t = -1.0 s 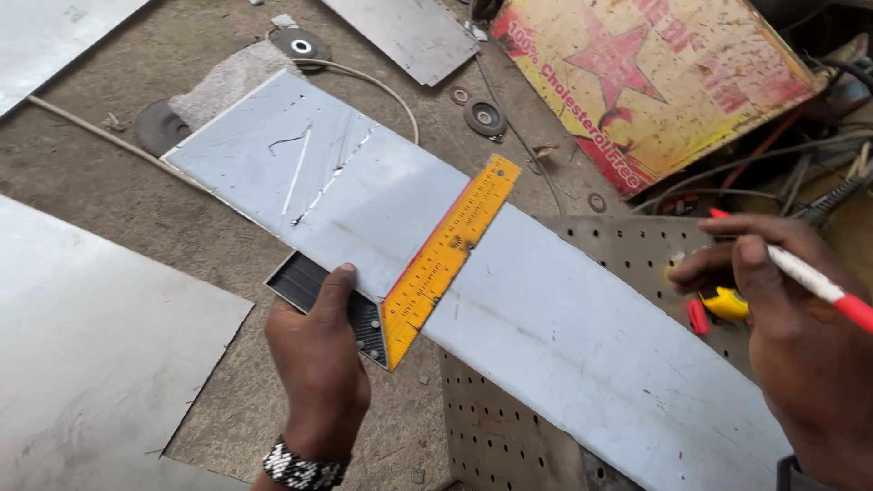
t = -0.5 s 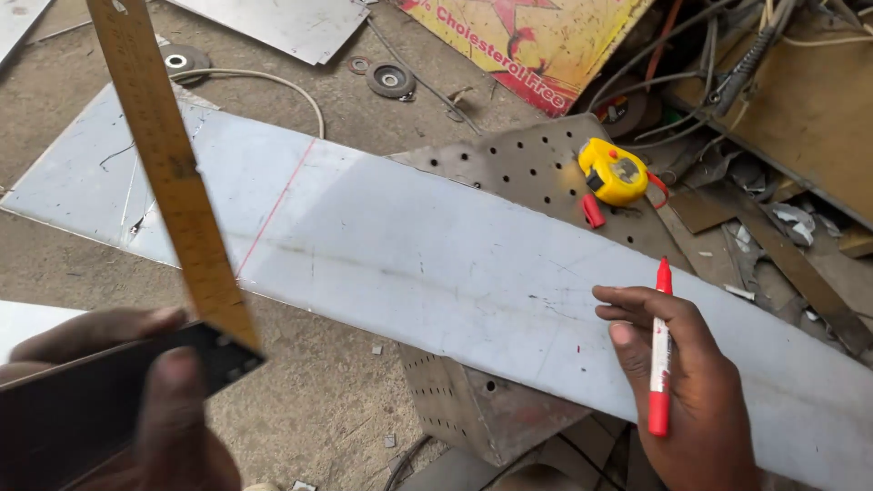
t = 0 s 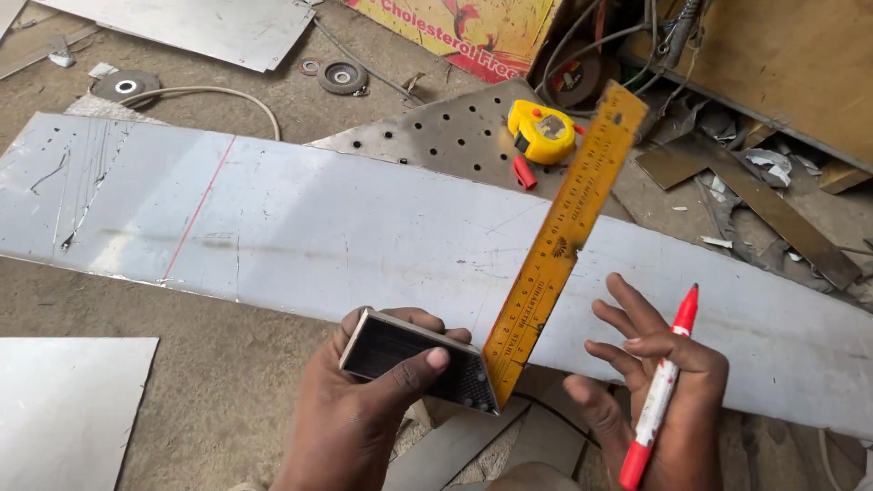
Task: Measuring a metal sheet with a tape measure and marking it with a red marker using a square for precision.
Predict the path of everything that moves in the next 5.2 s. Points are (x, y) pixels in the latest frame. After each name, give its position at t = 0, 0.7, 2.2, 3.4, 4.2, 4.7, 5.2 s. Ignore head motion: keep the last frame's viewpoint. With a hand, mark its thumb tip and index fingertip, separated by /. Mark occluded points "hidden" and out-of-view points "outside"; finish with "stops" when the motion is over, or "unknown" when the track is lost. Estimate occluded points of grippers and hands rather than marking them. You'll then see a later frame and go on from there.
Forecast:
yellow try square with black handle: (525, 316) (457, 290) (199, 285) (386, 379) (398, 365) (368, 336) (365, 329)
red and white marker: (662, 387) (654, 374) (508, 438) (581, 341) (473, 342) (457, 324) (450, 323)
long metal sheet strip: (436, 259) (467, 266) (429, 311) (403, 257) (394, 256) stops
left hand: (446, 354)/(436, 329) (364, 310)/(353, 261) (218, 383)/(232, 351) (284, 411)/(290, 405) (297, 357)/(332, 344) (271, 305)/(303, 298) (270, 298)/(301, 300)
right hand: (575, 378)/(626, 355) (611, 398)/(634, 367) outside/(501, 478) (541, 354)/(563, 341) (431, 362)/(454, 341) (407, 336)/(424, 310) (411, 338)/(416, 307)

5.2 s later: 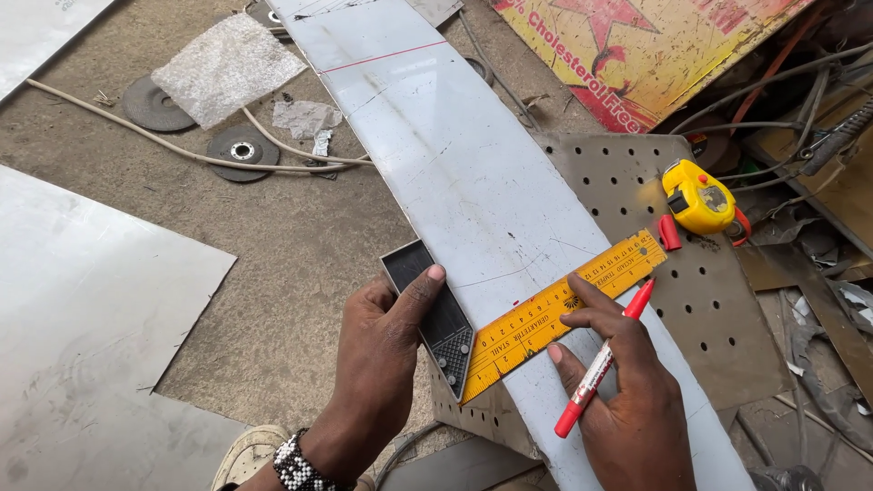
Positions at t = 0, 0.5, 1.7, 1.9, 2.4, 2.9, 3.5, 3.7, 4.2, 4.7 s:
red and white marker: (603, 359) (594, 360) (592, 369) (591, 370) (681, 370) (704, 302) (567, 273) (555, 278) (579, 270) (611, 247)
right hand: (551, 358)/(567, 329) (545, 356)/(558, 326) (544, 358)/(554, 329) (545, 359)/(552, 328) (642, 335)/(642, 263) (620, 286)/(622, 290) (512, 284)/(523, 309) (501, 290)/(515, 319) (525, 280)/(536, 304) (558, 261)/(564, 281)

